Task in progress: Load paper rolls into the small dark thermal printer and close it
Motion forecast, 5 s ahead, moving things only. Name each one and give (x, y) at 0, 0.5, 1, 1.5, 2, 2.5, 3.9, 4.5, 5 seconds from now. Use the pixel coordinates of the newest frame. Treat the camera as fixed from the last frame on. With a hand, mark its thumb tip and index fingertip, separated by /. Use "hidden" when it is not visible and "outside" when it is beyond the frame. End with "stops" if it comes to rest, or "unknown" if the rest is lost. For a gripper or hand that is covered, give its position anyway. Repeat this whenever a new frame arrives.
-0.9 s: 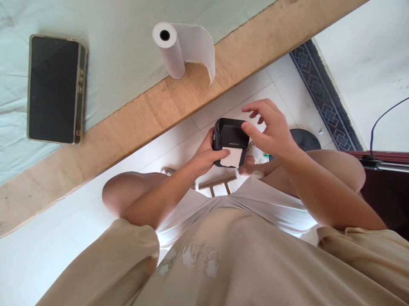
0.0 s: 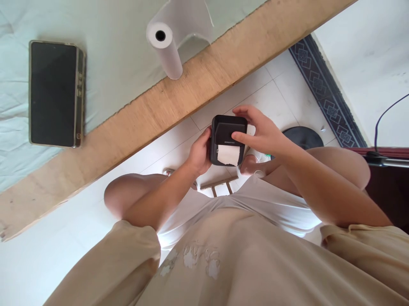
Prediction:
small dark thermal printer: (228, 141) (228, 141) (228, 143) (225, 144) (226, 148) (225, 151) (218, 139) (218, 139) (221, 137)
thin paper roll with wide black core: (228, 154) (229, 138) (230, 145) (269, 111) (224, 13) (227, 15) stops
thick paper roll with narrow core: (166, 51) (166, 51) (166, 51) (166, 51) (166, 51) (182, 65) (233, 128) (225, 131) (220, 134)
left hand: (215, 122)/(221, 129) (220, 124)/(220, 131) (229, 130)/(223, 132) (223, 127)/(219, 135) (222, 131)/(220, 138) (221, 131)/(221, 137) (213, 122)/(212, 129) (214, 123)/(212, 129) (219, 137)/(214, 126)
right hand: (229, 139)/(228, 115) (251, 117)/(246, 116) (234, 140)/(230, 138) (259, 106)/(258, 100) (218, 33)/outside (183, 86)/(172, 21) (233, 138)/(220, 117) (229, 131)/(216, 124) (232, 131)/(229, 136)

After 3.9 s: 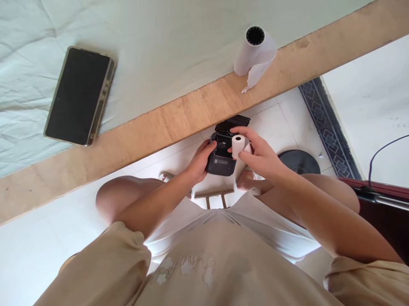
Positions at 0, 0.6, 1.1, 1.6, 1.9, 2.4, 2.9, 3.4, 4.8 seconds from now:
small dark thermal printer: (222, 154) (223, 154) (225, 153) (231, 156) (229, 156) (225, 156) (229, 154) (230, 155) (225, 160)
thick paper roll with narrow core: (239, 146) (230, 147) (226, 150) (232, 158) (228, 170) (221, 170) (225, 166) (232, 152) (213, 108)
left hand: (221, 138)/(218, 143) (222, 139)/(218, 143) (224, 153)/(220, 140) (228, 167)/(225, 143) (226, 163)/(224, 140) (220, 141)/(223, 143) (218, 136)/(222, 141) (231, 147)/(226, 142) (228, 145)/(224, 145)
right hand: (238, 157)/(227, 134) (233, 147)/(222, 139) (238, 150)/(234, 153) (248, 131)/(241, 127) (232, 159)/(232, 138) (226, 155)/(227, 133) (233, 161)/(231, 132) (235, 152)/(232, 150) (204, 117)/(190, 94)

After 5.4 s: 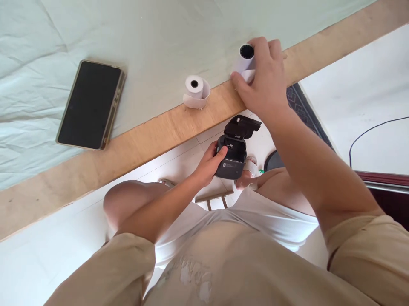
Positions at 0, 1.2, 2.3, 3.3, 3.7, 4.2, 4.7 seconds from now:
thin paper roll with wide black core: (245, 63) (234, 145) (232, 156) (227, 167) (224, 166) (234, 153) (234, 156)
left hand: (231, 142)/(226, 143) (228, 141)/(224, 142) (235, 161)/(225, 143) (217, 136)/(225, 144) (213, 137)/(221, 144) (233, 145)/(227, 145) (231, 144)/(228, 146)
right hand: (236, 76)/(242, 52) (232, 149)/(226, 140) (254, 130)/(255, 115) (230, 154)/(229, 134) (232, 159)/(233, 135) (241, 144)/(238, 141) (237, 158)/(233, 147)

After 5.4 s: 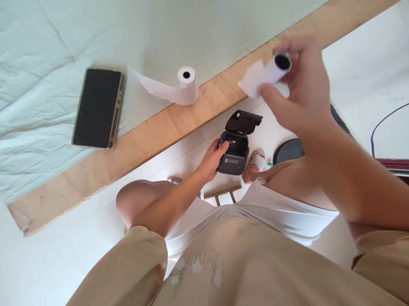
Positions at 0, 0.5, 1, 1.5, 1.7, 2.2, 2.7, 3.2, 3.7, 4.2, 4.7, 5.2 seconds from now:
thin paper roll with wide black core: (273, 71) (237, 57) stops
thick paper roll with narrow core: (188, 85) (188, 85) (243, 93) (257, 128) (259, 132) (248, 138) (239, 140) (235, 147) (236, 161) (232, 161) (229, 157) (239, 147)
left hand: (233, 137)/(229, 142) (233, 139)/(230, 142) (229, 137)/(229, 141) (227, 136)/(227, 141) (231, 134)/(227, 138) (229, 131)/(227, 137) (229, 134)/(227, 138) (236, 149)/(227, 137) (238, 149)/(228, 136) (226, 133)/(227, 137) (218, 132)/(220, 138) (237, 138)/(232, 139)
right hand: (261, 89)/(269, 62) (224, 80)/(196, 33) (227, 112)/(227, 74) (253, 129)/(250, 116) (254, 129)/(249, 119) (242, 145)/(234, 128) (243, 141)/(238, 142) (250, 134)/(248, 132) (235, 144)/(234, 126) (231, 144)/(231, 127) (236, 145)/(238, 132) (241, 142)/(242, 144)

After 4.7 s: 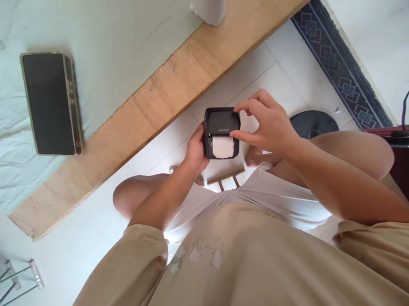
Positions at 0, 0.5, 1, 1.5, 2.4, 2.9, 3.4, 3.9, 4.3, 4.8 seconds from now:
small dark thermal printer: (222, 133) (229, 136) (227, 136) (227, 137) (225, 140) (226, 138) (224, 139) (225, 136) (225, 134) (229, 136)
thin paper roll with wide black core: (210, 9) (210, 9) (210, 9) (210, 9) hidden hidden hidden (235, 124) (230, 131) (232, 137)
thick paper roll with narrow core: (222, 146) (233, 134) (237, 130) (250, 92) (117, 71) stops
left hand: (206, 118)/(211, 125) (227, 125)/(224, 125) (223, 122)/(222, 126) (221, 121)/(222, 125) (217, 125)/(220, 127) (219, 123)/(220, 127) (218, 125)/(219, 127) (220, 122)/(219, 125) (219, 122)/(218, 126) (232, 143)/(223, 126)
right hand: (228, 132)/(230, 116) (235, 128)/(237, 129) (244, 135)/(239, 119) (234, 118)/(234, 98) outside unknown

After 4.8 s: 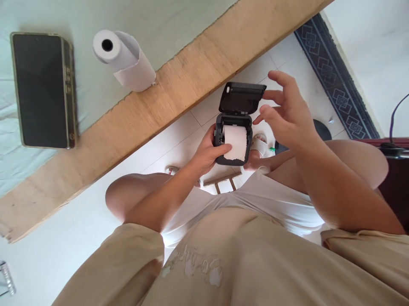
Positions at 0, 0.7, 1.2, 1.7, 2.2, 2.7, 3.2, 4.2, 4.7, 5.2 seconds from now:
small dark thermal printer: (233, 137) (230, 138) (228, 138) (230, 136) (231, 138) (230, 143) (230, 143) (226, 147) (229, 142) (226, 138)
thin paper roll with wide black core: (235, 139) (229, 154) (227, 151) (231, 136) (231, 138) (263, 116) outside outside stops
thick paper roll with narrow core: (123, 60) (123, 60) (123, 60) (123, 60) (123, 60) (123, 60) (123, 60) (185, 84) (232, 127) (233, 125)
left hand: (237, 144)/(226, 127) (229, 131)/(224, 126) (209, 119)/(218, 123) (223, 120)/(225, 129) (227, 123)/(223, 129) (223, 124)/(224, 135) (223, 124)/(224, 134) (220, 125)/(223, 132) (219, 125)/(219, 134) (218, 121)/(219, 128)
right hand: (257, 105)/(263, 82) (229, 139)/(228, 115) (232, 147)/(227, 111) (252, 110)/(250, 109) (235, 134)/(229, 131) (258, 119)/(252, 107) (239, 20)/outside (155, 91)/(110, 27) (236, 133)/(218, 118) (235, 129)/(231, 125)

